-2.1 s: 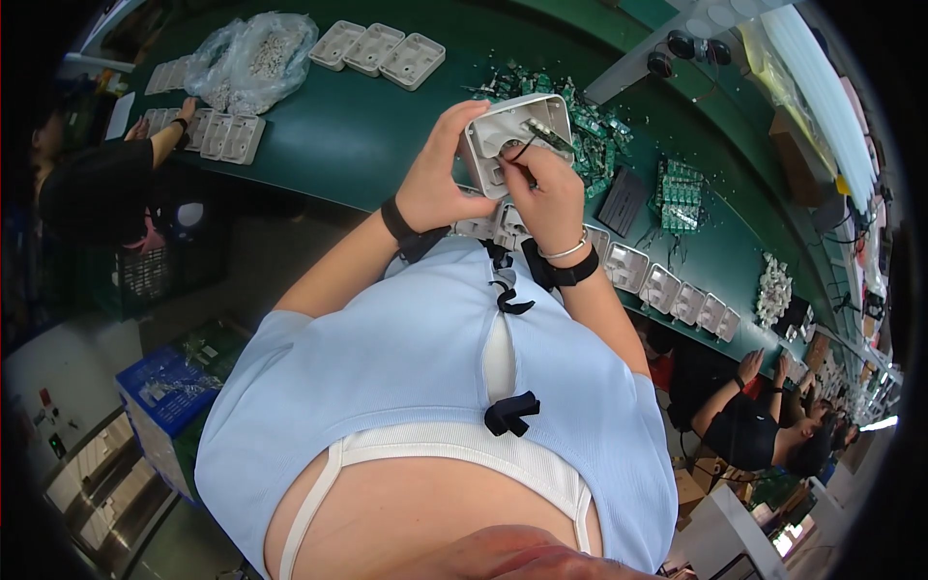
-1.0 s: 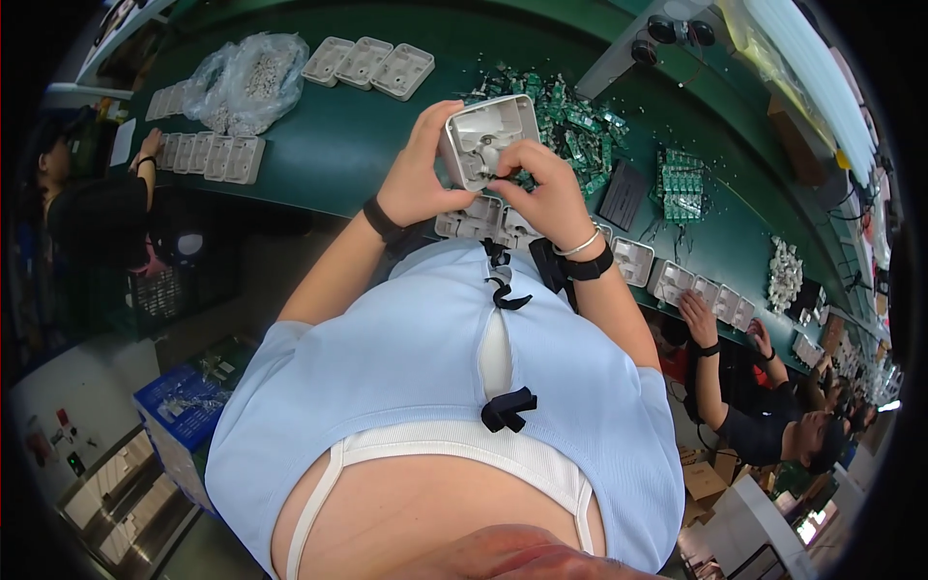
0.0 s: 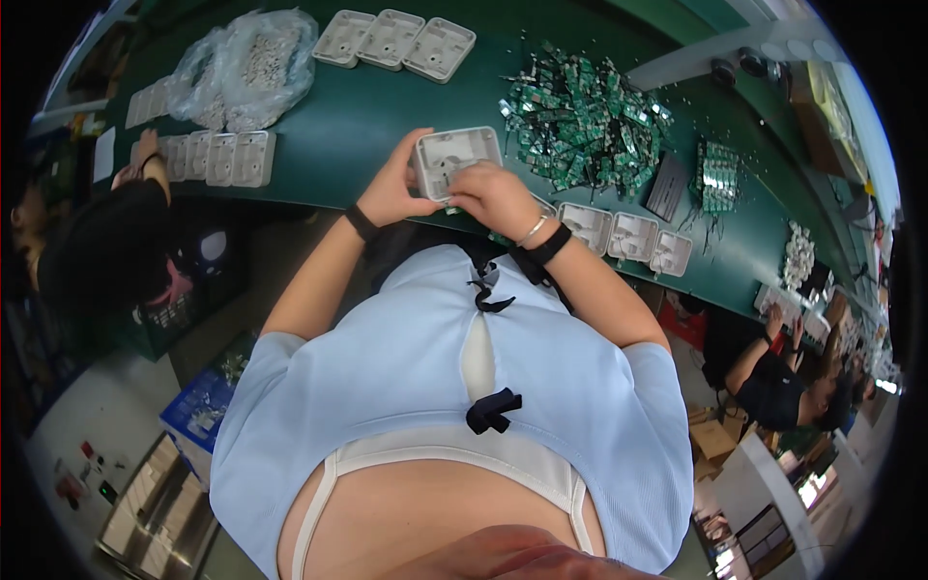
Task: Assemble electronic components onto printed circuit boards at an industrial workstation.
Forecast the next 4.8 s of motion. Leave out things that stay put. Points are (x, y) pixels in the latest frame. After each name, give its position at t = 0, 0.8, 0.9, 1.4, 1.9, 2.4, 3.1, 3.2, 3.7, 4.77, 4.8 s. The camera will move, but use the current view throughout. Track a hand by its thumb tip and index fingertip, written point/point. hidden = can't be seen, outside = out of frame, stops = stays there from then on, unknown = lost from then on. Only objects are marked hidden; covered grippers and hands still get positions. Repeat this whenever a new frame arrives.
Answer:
white plastic housing: (458, 161) (453, 192) (456, 191) (455, 188) (462, 196) (569, 216) (654, 245) (656, 247) (678, 259) stops
white plastic housing: (539, 210) (539, 210) (539, 210) (539, 210) (536, 220) (627, 242) (682, 264) (683, 266) (701, 271) stops
white plastic housing: (583, 226) (583, 226) (583, 226) (583, 226) (600, 234) (672, 258) (714, 276) (713, 279) (725, 282) stops
white plastic housing: (632, 238) (632, 238) (632, 238) (626, 233) (632, 232) (691, 264) (732, 284) (732, 286) (743, 293) stops
white plastic housing: (671, 254) (671, 254) (671, 254) (671, 254) (673, 255) (716, 287) (749, 301) (748, 303) (757, 305) stops
white plastic housing: (439, 49) (439, 49) (439, 49) (439, 49) (439, 49) (439, 49) (439, 49) (439, 49) (439, 49) (460, 169) (466, 170)
white plastic housing: (390, 39) (390, 39) (390, 39) (390, 39) (390, 39) (390, 39) (390, 39) (390, 39) (390, 39) (416, 144) (423, 144)
left hand: (438, 204)/(431, 132) (417, 213)/(433, 161) (418, 205)/(431, 158) (480, 210)/(457, 207) (481, 213)/(464, 214) (574, 231)/(558, 229) (656, 284)/(650, 268) (656, 287)/(651, 268) (526, 122)/(498, 101) (460, 205)/(429, 178) (463, 207)/(432, 181)
right hand: (455, 204)/(457, 195) (456, 205)/(456, 195) (509, 196)/(510, 185) (600, 241)/(653, 236) (594, 237)/(649, 229) (656, 259)/(697, 262) (705, 280)/(733, 279) (706, 280)/(734, 282) (702, 289)/(713, 289) (669, 111)/(666, 97) (667, 110)/(663, 97)

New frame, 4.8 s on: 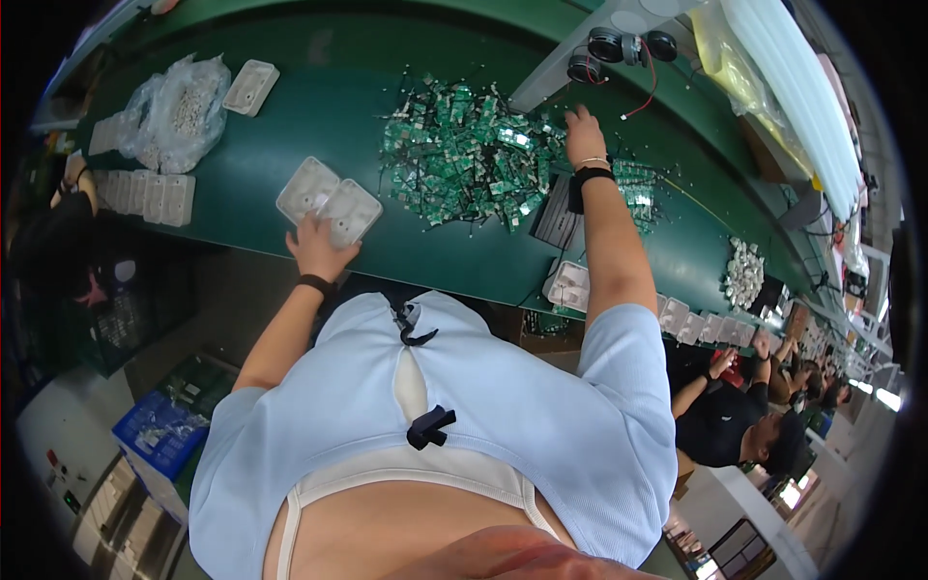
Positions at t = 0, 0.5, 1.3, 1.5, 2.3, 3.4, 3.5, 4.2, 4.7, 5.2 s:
white plastic housing: (349, 212) (363, 223) (433, 201) (442, 209) (434, 228) (416, 219) (419, 220) (465, 245) (526, 260) (533, 263)
white plastic housing: (309, 191) (310, 198) (310, 198) (310, 198) (310, 198) (310, 198) (310, 198) (310, 198) (316, 194) (338, 213)
small green circuit board with wire: hidden hidden hidden hidden (492, 207) (420, 267) (421, 268) (453, 281) (490, 287) (520, 291)
left hand: (354, 247)/(326, 223) (359, 257)/(342, 224) (422, 237)/(395, 155) (431, 244)/(406, 161) (423, 259)/(407, 175) (412, 252)/(388, 174) (413, 252)/(391, 174) (389, 246)/(390, 188) (327, 226)/(292, 185) (331, 240)/(305, 196)
right hand: (569, 124)/(565, 111) (561, 136)/(561, 124) (491, 199)/(488, 188) (464, 215)/(462, 206) (491, 209)/(493, 194) (431, 273)/(429, 263) (429, 269)/(429, 256) (461, 277)/(457, 271) (520, 287)/(517, 281) (552, 196)/(557, 190)

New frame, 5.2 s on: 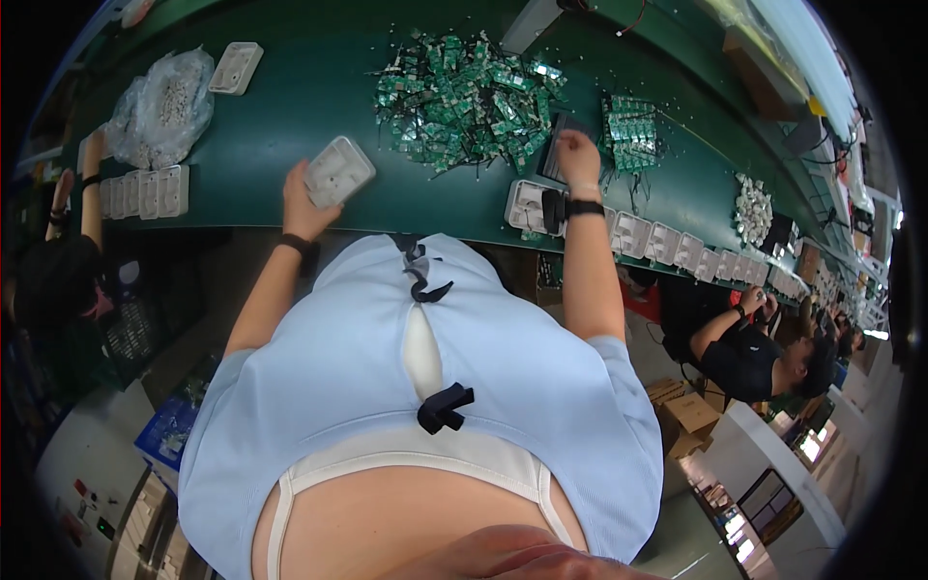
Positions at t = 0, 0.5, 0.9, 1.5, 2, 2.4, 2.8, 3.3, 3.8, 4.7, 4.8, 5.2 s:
white plastic housing: (338, 173) (361, 193) (362, 191) (361, 192) (360, 195) (358, 188) (329, 168) (346, 147) (388, 127) (377, 180) (383, 176) (391, 166)
left hand: (332, 202)/(303, 160) (353, 231)/(334, 180) (351, 229)/(337, 179) (342, 224)/(330, 175) (345, 212)/(333, 166) (340, 202)/(329, 158) (305, 183)/(304, 138) (327, 170)/(307, 116) (364, 151)/(336, 72) (399, 182)/(357, 94) stops
right hand: (555, 141)/(560, 135) (553, 70)/(569, 78) (544, 72)/(557, 76) (512, 93)/(518, 99) (495, 85)/(503, 79) (508, 73)/(514, 71) (499, 65)/(505, 62) (521, 73)/(516, 67) (539, 107)/(539, 102) (417, 162)/(415, 154) (413, 159)/(411, 154) (405, 155)/(402, 146)

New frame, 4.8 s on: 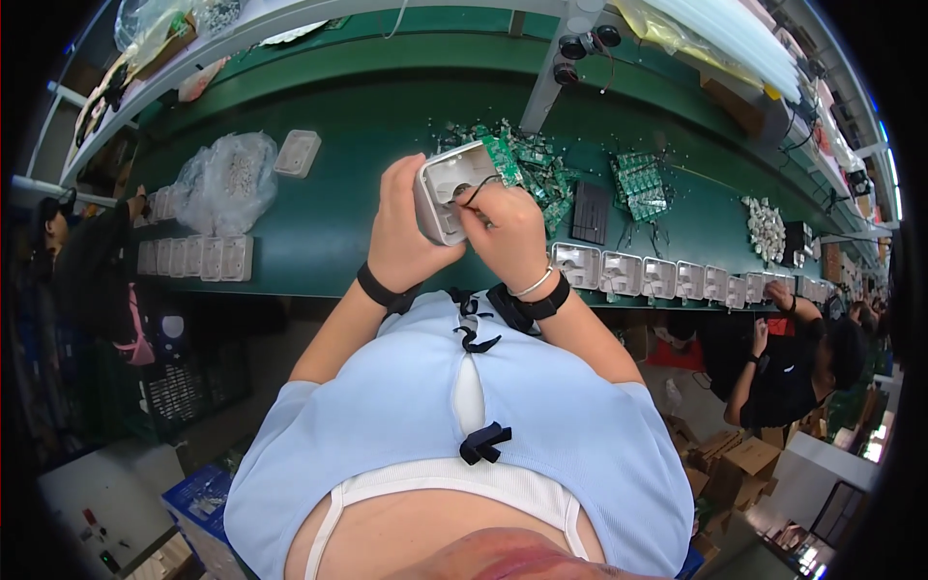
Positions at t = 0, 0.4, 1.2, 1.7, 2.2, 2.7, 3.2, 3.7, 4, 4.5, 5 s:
white plastic housing: (458, 191) (454, 193) (444, 201) (445, 210) (445, 197) (451, 196) (466, 241) (514, 266) stops
small green circuit board with wire: (502, 159) (494, 160) (486, 216) (457, 244) (456, 236) (461, 242) (461, 273) (486, 282) (498, 286) (517, 293) (517, 294)
left hand: (457, 234)/(425, 158) (457, 232)/(419, 160) (432, 243)/(403, 168) (428, 245)/(410, 174) (438, 243)/(403, 173) (445, 243)/(411, 166) (445, 276)/(443, 212) (480, 292)/(487, 247) (479, 289)/(485, 258) (484, 286)/(488, 272) (466, 263)/(461, 258)
right hand: (464, 213)/(463, 208) (457, 211)/(455, 204) (507, 220)/(488, 206) (477, 249)/(462, 239) (466, 251)/(468, 241) (451, 245)/(457, 236) (455, 274)/(459, 271) (505, 298)/(505, 296) (515, 297)/(512, 290) (601, 287)/(630, 279) (610, 262)/(625, 249)

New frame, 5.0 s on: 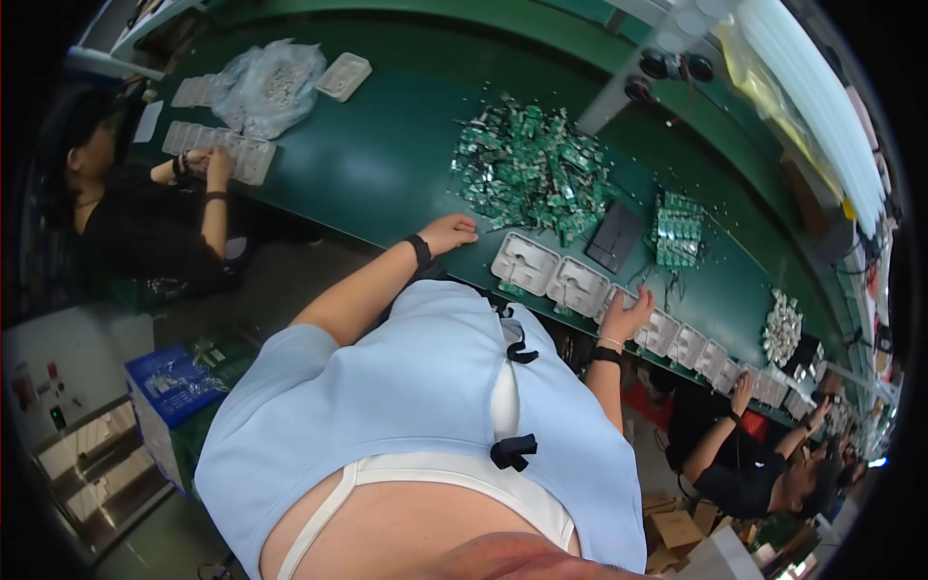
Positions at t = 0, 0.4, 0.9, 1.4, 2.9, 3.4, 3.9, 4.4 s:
white plastic housing: (344, 75) (344, 75) (345, 77) (397, 161) (444, 181) (450, 182) (449, 185) (446, 192)
left hand: (475, 237)/(473, 230) (384, 143)/(369, 137) (348, 103)/(342, 98) (387, 201)/(383, 200) (443, 225)/(439, 148) (449, 227)/(446, 147) (445, 228)/(442, 146) (437, 233)/(445, 150)
right hand: (619, 291)/(639, 285) (568, 266)/(575, 252) (539, 276)/(546, 271) (529, 189)/(520, 193) (485, 203)/(484, 194) (472, 209)/(471, 197) (494, 207)/(495, 196) (505, 202)/(519, 189)

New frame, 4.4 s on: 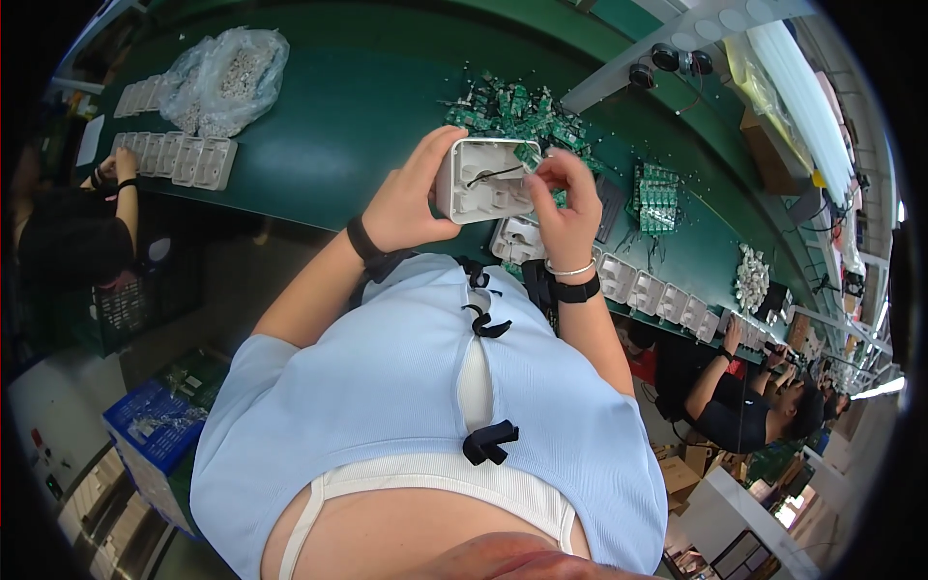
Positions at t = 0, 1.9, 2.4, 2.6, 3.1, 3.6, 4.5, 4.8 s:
white plastic housing: (490, 180) (460, 229) (474, 226) stops
small green circuit board with wire: (529, 155) hidden (445, 256) (445, 256) hidden hidden hidden hidden
green circuit board panel with wires: (655, 197) (655, 197) (655, 197) (655, 197) (656, 205) (710, 263) (715, 248) (708, 248)
left hand: (456, 222)/(462, 134) (421, 250)/(442, 197) (420, 240)/(427, 193) (477, 231)/(484, 194) (598, 227)/(586, 180) (591, 230)/(600, 182) (628, 257)/(660, 230) (634, 259)/(668, 237)
right hand: (524, 186)/(539, 173) (443, 263)/(442, 259) (564, 232)/(568, 226) (648, 235)/(647, 240) (652, 226)/(647, 230) (686, 284)/(686, 280) (695, 271)/(697, 265) (687, 270)/(689, 260)

